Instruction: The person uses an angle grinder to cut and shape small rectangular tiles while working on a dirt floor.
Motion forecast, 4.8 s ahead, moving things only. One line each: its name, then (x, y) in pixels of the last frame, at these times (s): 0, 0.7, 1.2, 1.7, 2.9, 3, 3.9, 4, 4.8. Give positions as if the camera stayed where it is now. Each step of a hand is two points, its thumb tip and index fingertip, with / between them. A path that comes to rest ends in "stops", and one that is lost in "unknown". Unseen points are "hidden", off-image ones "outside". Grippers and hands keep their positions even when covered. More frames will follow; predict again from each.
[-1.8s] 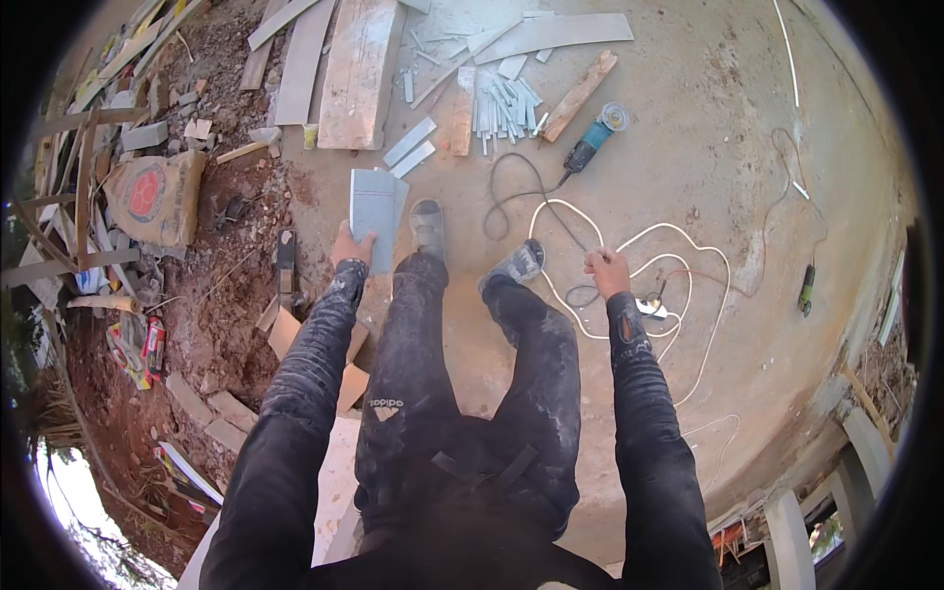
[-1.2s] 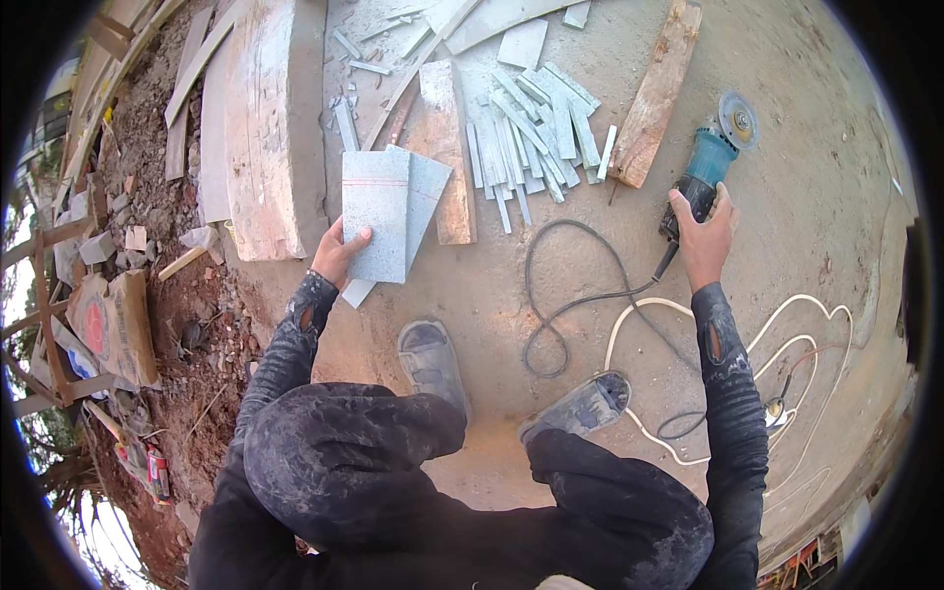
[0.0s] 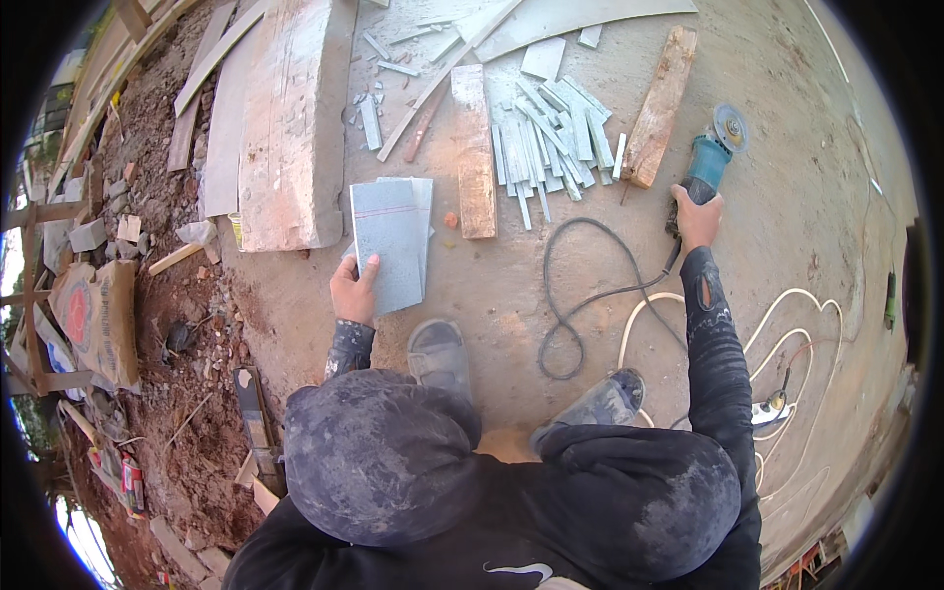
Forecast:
light blue-gray rectangular tile with marked lines: (386, 246) (483, 172) (488, 163) (495, 142) (450, 141) (450, 141) (450, 141) (450, 141) (472, 126)
teal and black corded angle grinder: (706, 168) (704, 167) (701, 160) (707, 165) (563, 178) (547, 177) (597, 209) (601, 201) (638, 246)
left hand: (374, 256)/(371, 250) (471, 149)/(460, 135) (457, 206)/(457, 130) (463, 178)/(461, 110) (589, 275)/(601, 254) (586, 291)/(600, 265) (530, 288)/(526, 266) (537, 271)/(528, 264) (424, 114)/(429, 115)
right hand: (678, 186)/(707, 193) (671, 186)/(708, 192) (670, 182)/(707, 189) (680, 187)/(692, 195) (603, 186)/(602, 187) (595, 195)/(589, 191) (570, 195)/(581, 185) (565, 190)/(579, 181) (598, 236)/(608, 228)

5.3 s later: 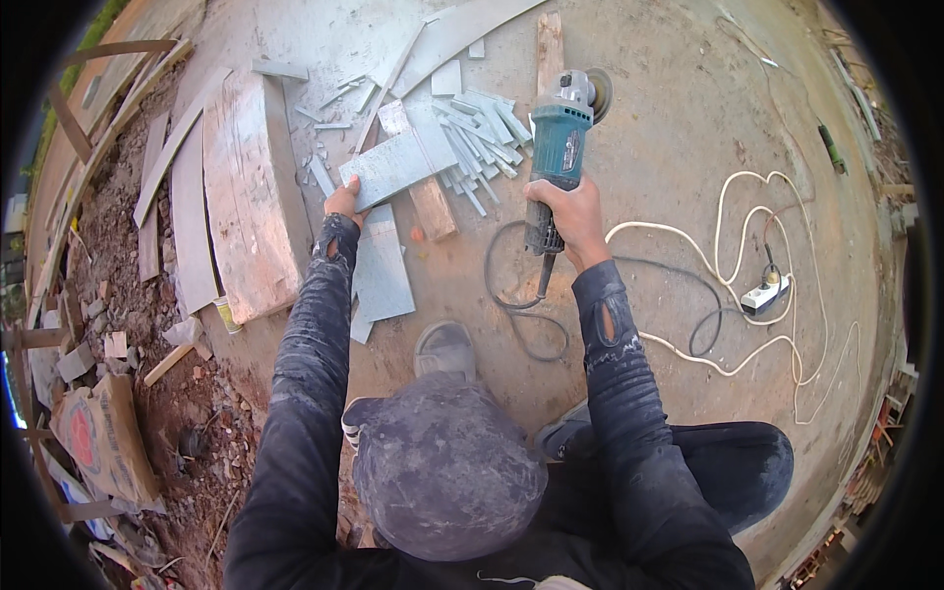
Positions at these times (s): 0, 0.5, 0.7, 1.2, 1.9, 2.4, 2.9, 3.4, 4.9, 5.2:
teal and black corded angle grinder: (559, 156) (502, 150) (509, 171) (492, 184) (407, 163) (399, 155) (397, 154) (392, 156) (399, 165) (401, 167)
left hand: (353, 175)/(356, 178) (361, 172)/(351, 181) (367, 181)/(355, 187) (384, 166)/(365, 172) (377, 161)/(364, 172) (367, 160)/(356, 174) stops
right hand: (533, 186)/(541, 179) (484, 187)/(491, 180) (490, 212)/(500, 201) (474, 225)/(494, 214) (398, 197)/(433, 178) (388, 189)/(421, 170) (385, 189)/(418, 170) (384, 189)/(415, 170) (390, 203)/(424, 181) (388, 207)/(422, 184)

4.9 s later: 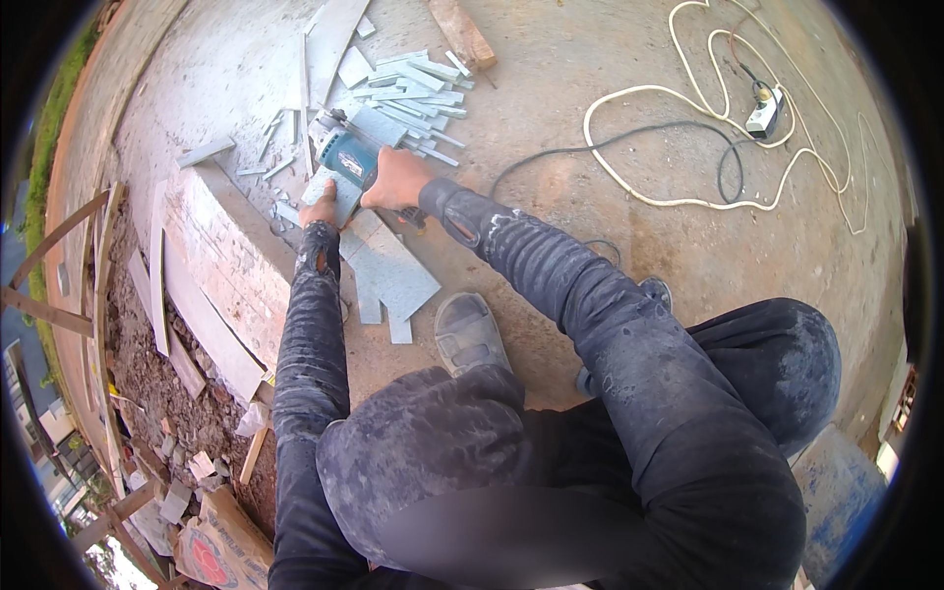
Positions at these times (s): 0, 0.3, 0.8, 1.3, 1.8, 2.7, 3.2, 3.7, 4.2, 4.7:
teal and black corded angle grinder: (360, 164) (362, 165) (371, 171) (385, 178) (388, 186) (409, 192) (397, 189) (386, 180) (370, 169) (357, 158)
right hand: (370, 201)/(392, 165) (370, 206)/(392, 169) (384, 210)/(402, 179) (397, 216)/(416, 182) (404, 224)/(420, 191) (427, 231)/(439, 201) (414, 229)/(427, 195) (402, 215)/(414, 183) (385, 207)/(399, 178) (367, 197)/(386, 176)

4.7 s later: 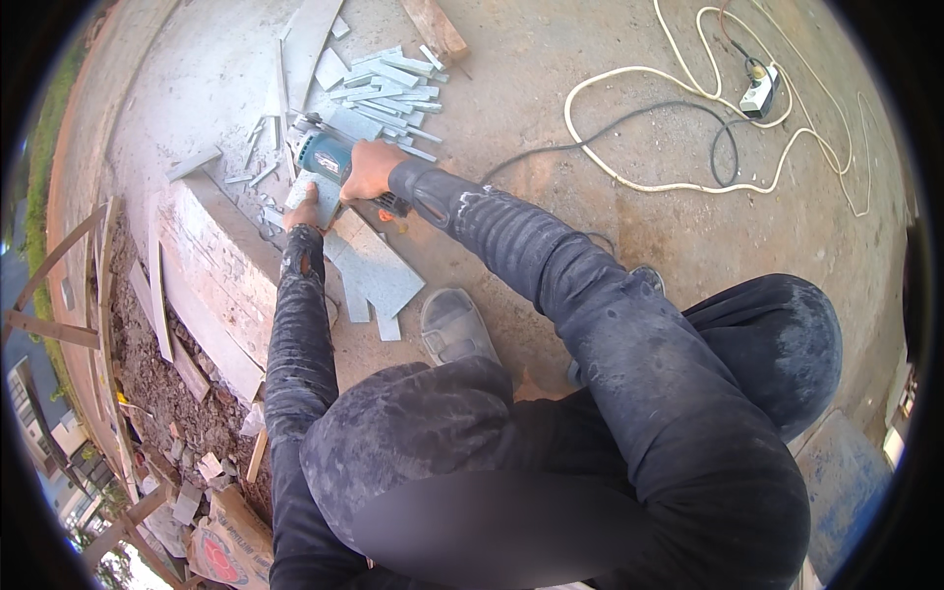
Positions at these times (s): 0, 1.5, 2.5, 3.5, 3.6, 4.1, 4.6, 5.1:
teal and black corded angle grinder: (338, 161) (337, 160) (339, 164) (344, 168) (347, 167) (350, 169) (351, 173) (358, 175)
right hand: (349, 198)/(368, 175) (352, 199)/(368, 176) (354, 203)/(371, 177) (364, 206)/(380, 187) (368, 205)/(383, 187) (369, 206)/(386, 188) (371, 209)/(387, 186) (377, 212)/(393, 193)

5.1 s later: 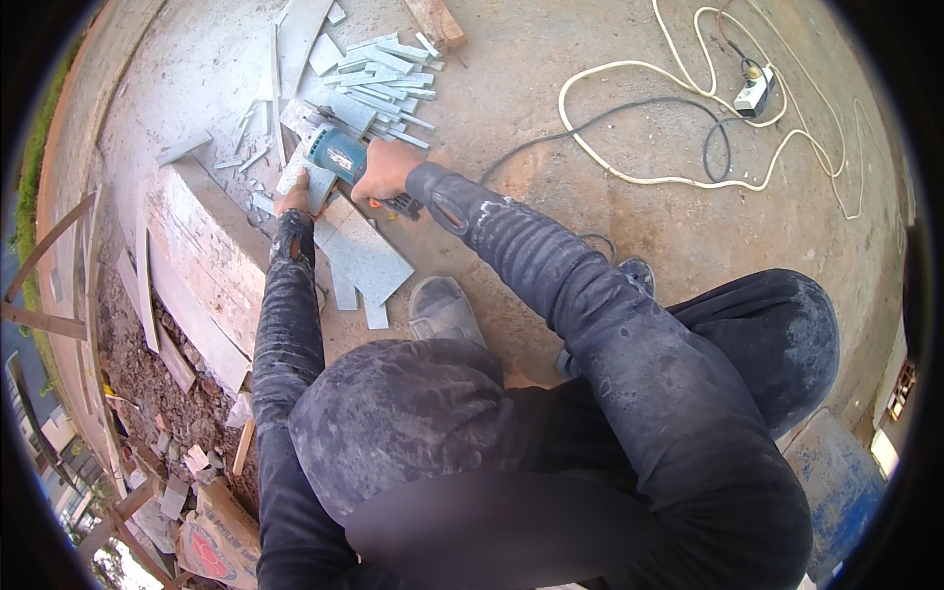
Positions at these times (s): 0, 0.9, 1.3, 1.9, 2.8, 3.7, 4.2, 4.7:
teal and black corded angle grinder: (350, 159) (356, 163) (355, 163) (362, 164) (366, 166) (356, 160) (332, 152) (327, 150)
right hand: (368, 197)/(385, 179) (374, 203)/(391, 180) (377, 204)/(391, 182) (382, 206)/(398, 181) (384, 208)/(400, 178) (375, 195)/(389, 163) (345, 187)/(363, 154) (341, 185)/(358, 159)

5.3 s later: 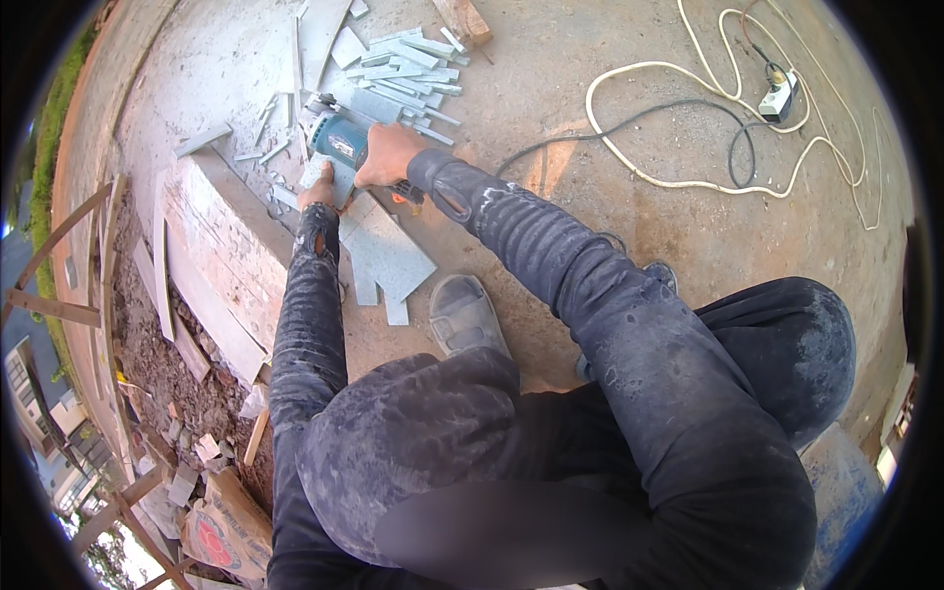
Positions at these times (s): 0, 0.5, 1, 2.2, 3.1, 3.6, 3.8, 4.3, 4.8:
teal and black corded angle grinder: (351, 146) (356, 147) (360, 149) (375, 156) (388, 165) (395, 170) stops
right hand: (367, 182)/(385, 154) (375, 185)/(390, 156) (380, 185)/(395, 159) (397, 196)/(408, 167) (405, 204)/(422, 170) (413, 210)/(427, 175) (416, 212)/(430, 176) (423, 212)/(434, 178) (415, 209)/(429, 173)

